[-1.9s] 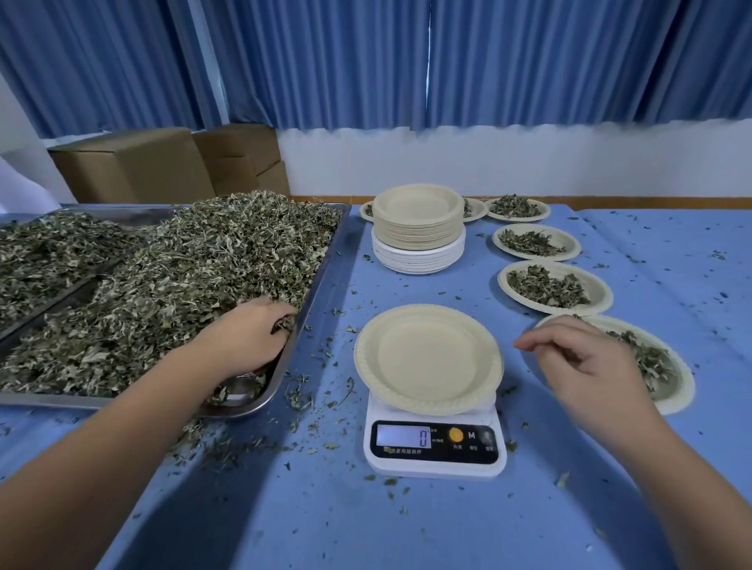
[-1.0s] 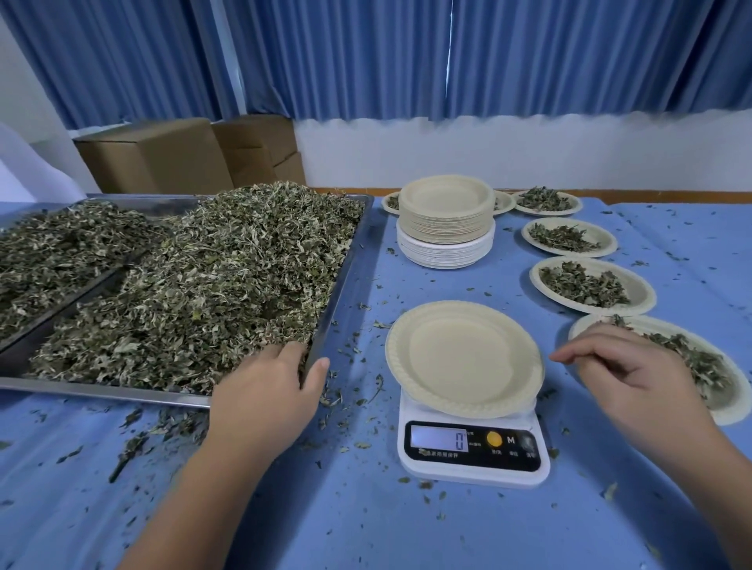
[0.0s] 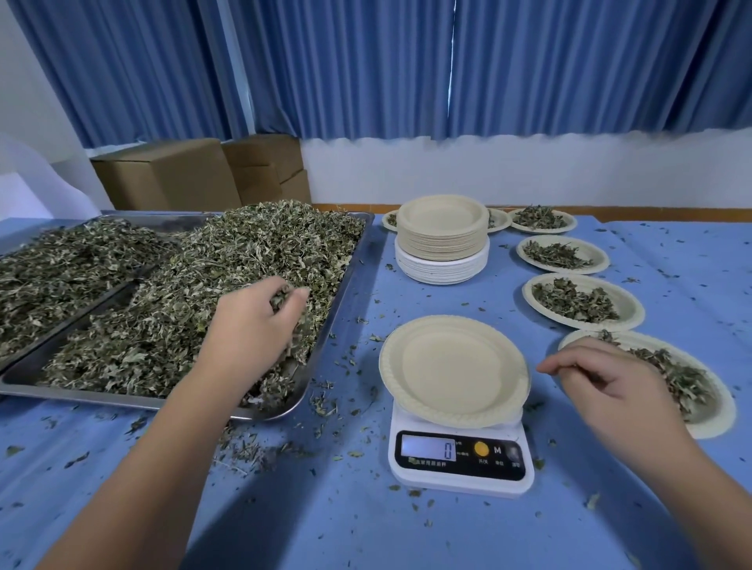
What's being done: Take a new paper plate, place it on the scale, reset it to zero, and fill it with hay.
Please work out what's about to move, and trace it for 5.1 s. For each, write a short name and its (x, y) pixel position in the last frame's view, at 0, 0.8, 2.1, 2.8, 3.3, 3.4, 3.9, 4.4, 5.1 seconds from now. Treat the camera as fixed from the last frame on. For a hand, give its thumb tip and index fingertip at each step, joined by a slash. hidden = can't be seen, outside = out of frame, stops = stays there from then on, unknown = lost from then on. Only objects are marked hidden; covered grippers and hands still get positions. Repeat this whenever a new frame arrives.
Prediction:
handful of dried hay: (280, 301) (475, 378) (455, 371) stops
left hand: (305, 286)/(299, 296) (505, 364)/(498, 329) (330, 379)/(294, 390) (299, 339)/(287, 368) (375, 249)/(375, 281) (415, 249)/(409, 284) (448, 269)/(440, 305) (425, 302)/(431, 315) (426, 360)/(437, 327)

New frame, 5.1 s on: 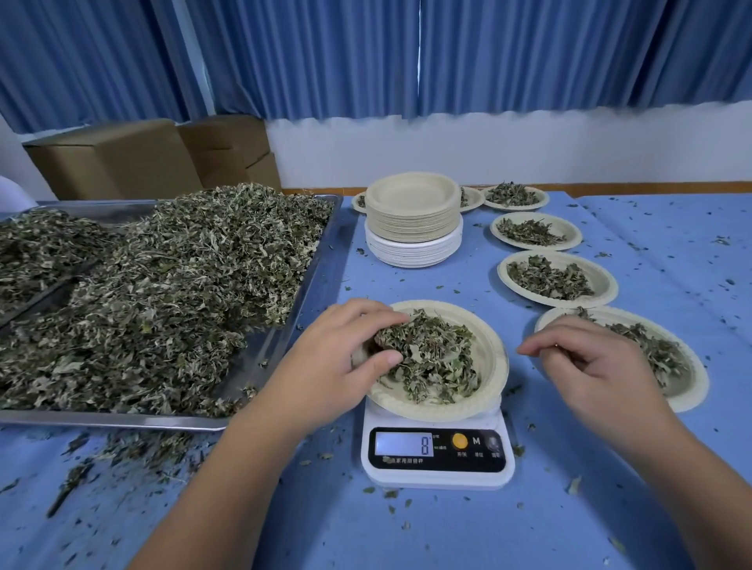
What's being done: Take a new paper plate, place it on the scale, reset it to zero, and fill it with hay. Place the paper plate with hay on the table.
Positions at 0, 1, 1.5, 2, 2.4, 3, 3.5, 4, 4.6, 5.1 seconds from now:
beige paper plate: (432, 360) (432, 360) (432, 360) (432, 360) (432, 360) (426, 363) (458, 345) (532, 280) (574, 206) (601, 202)
handful of dried hay: (431, 357) (431, 357) (431, 357) (431, 357) (431, 357) (424, 361) (457, 343) (528, 277) (572, 206) (599, 200)
left hand: (397, 351)/(408, 314) (373, 313)/(385, 298) (257, 297)/(262, 284) (257, 310)/(257, 293) (220, 318)/(235, 303) (350, 326)/(359, 328) (377, 324)/(397, 313) (459, 253)/(467, 242) (520, 181)/(534, 174) (563, 138)/(567, 145)
right hand: (543, 352)/(516, 360) (543, 350)/(517, 359) (539, 352)/(515, 362) (539, 354)/(516, 364) (535, 356)/(510, 367) (503, 347)/(495, 345) (531, 340)/(522, 330) (612, 288)/(615, 288) (620, 220)/(624, 215) (628, 209)/(630, 204)

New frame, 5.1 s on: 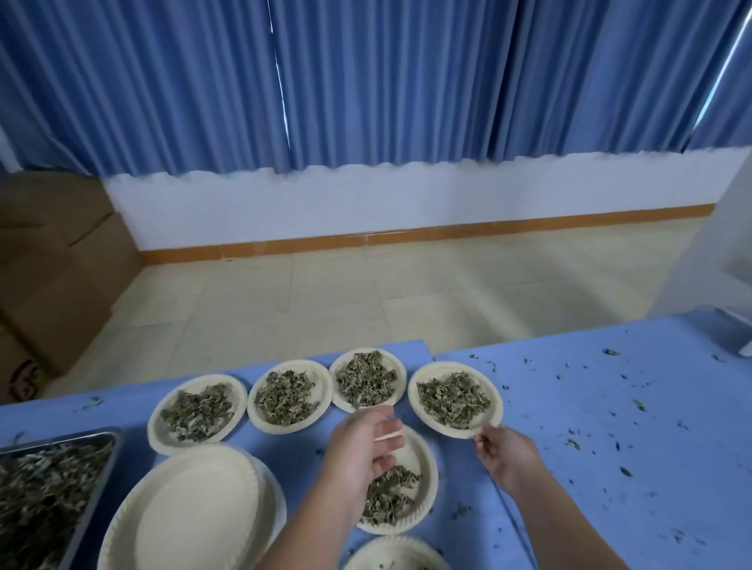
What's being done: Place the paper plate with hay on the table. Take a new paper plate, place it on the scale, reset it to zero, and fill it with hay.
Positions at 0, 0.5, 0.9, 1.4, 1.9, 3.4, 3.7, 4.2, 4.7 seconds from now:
beige paper plate: (455, 400) (449, 380) stops
beige paper plate: (182, 517) (182, 517) (182, 517) (182, 517) (182, 517) outside outside outside outside
handful of dried hay: (452, 398) (446, 379) (448, 372) stops
left hand: (387, 412)/(395, 412) (369, 413)/(381, 410) (311, 449)/(323, 453) outside outside outside outside outside outside
right hand: (480, 431)/(480, 430) (465, 408)/(462, 411) (432, 403)/(434, 405) (324, 529)/(323, 554) outside outside outside outside outside

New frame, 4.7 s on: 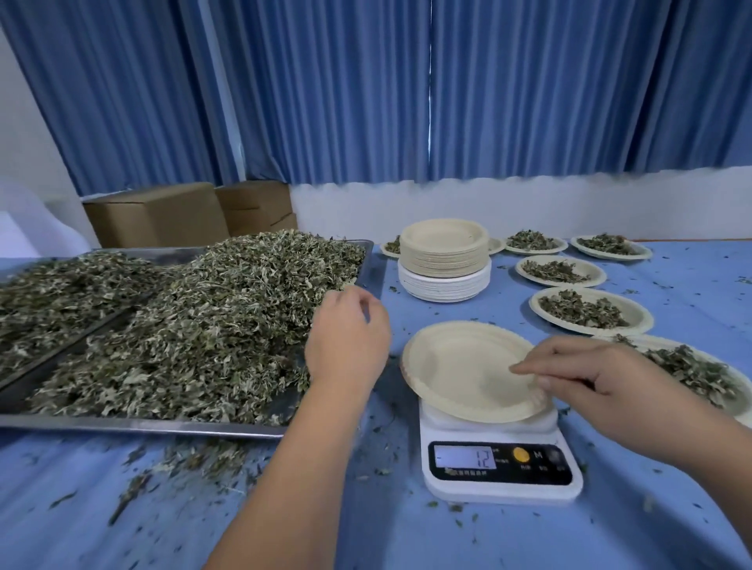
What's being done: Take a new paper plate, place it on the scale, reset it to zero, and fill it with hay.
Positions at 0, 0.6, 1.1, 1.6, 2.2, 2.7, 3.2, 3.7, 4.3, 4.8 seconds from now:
handful of dried hay: hidden hidden hidden hidden hidden (299, 373) (362, 295) (494, 351) (478, 377) (478, 377)
left hand: (367, 296)/(370, 300) (339, 325)/(294, 347) (352, 342)/(302, 344) (362, 354)/(307, 356) (350, 382)/(316, 392) (321, 360)/(308, 370) (385, 279)/(380, 292) (531, 336)/(502, 332) (330, 323)/(320, 308) (246, 305)/(186, 294)
right hand: (534, 380)/(505, 375) (536, 358)/(517, 362) (568, 404)/(591, 430) (556, 471)/(598, 499) (534, 368)/(555, 411) (541, 361)/(559, 413) (555, 351)/(564, 399) (556, 350)/(564, 392) stops

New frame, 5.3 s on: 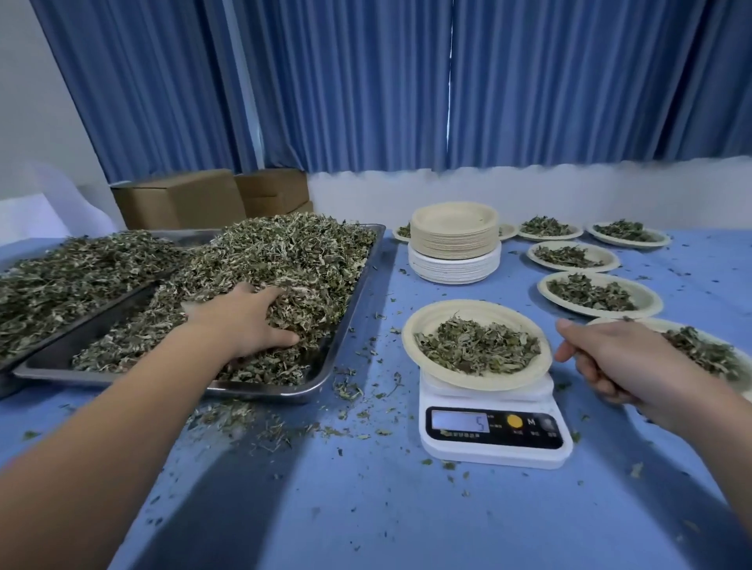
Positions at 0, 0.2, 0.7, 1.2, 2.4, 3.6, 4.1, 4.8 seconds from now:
left hand: (301, 340)/(278, 286) (321, 342)/(300, 265) (289, 318)/(317, 297) (315, 289)/(291, 279) (490, 261)/(489, 262) (424, 280)/(435, 279) (476, 321)/(467, 283) (458, 301)/(469, 295)
right hand: (554, 322)/(558, 362) (556, 323)/(559, 362) (556, 321)/(560, 360) (556, 321)/(558, 361) (558, 316)/(559, 356) (564, 311)/(565, 346) (555, 319)/(556, 348) (562, 316)/(560, 345)

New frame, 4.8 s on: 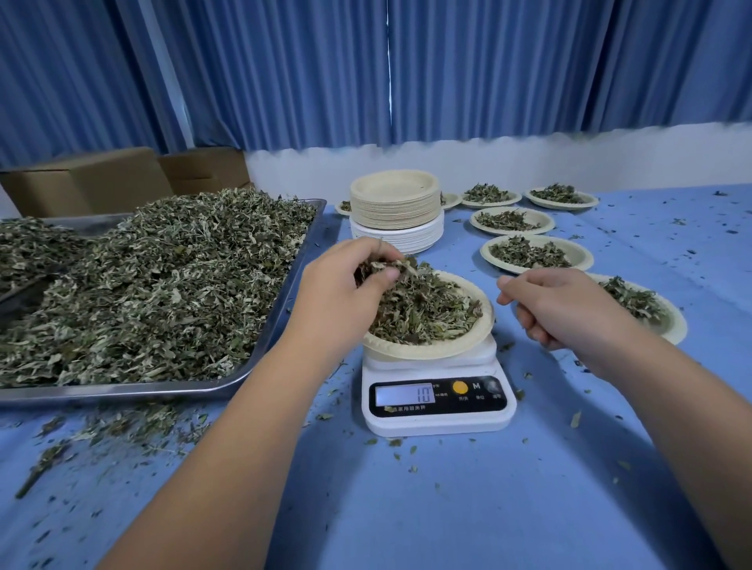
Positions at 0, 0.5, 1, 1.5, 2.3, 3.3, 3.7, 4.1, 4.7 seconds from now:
left hand: (393, 268)/(403, 260) (265, 246)/(273, 240) (250, 280)/(235, 261) (344, 269)/(357, 260) (429, 305)/(451, 282) (342, 251)/(360, 233) (237, 260)/(258, 251) (233, 276)/(245, 268) (321, 285)/(334, 282)

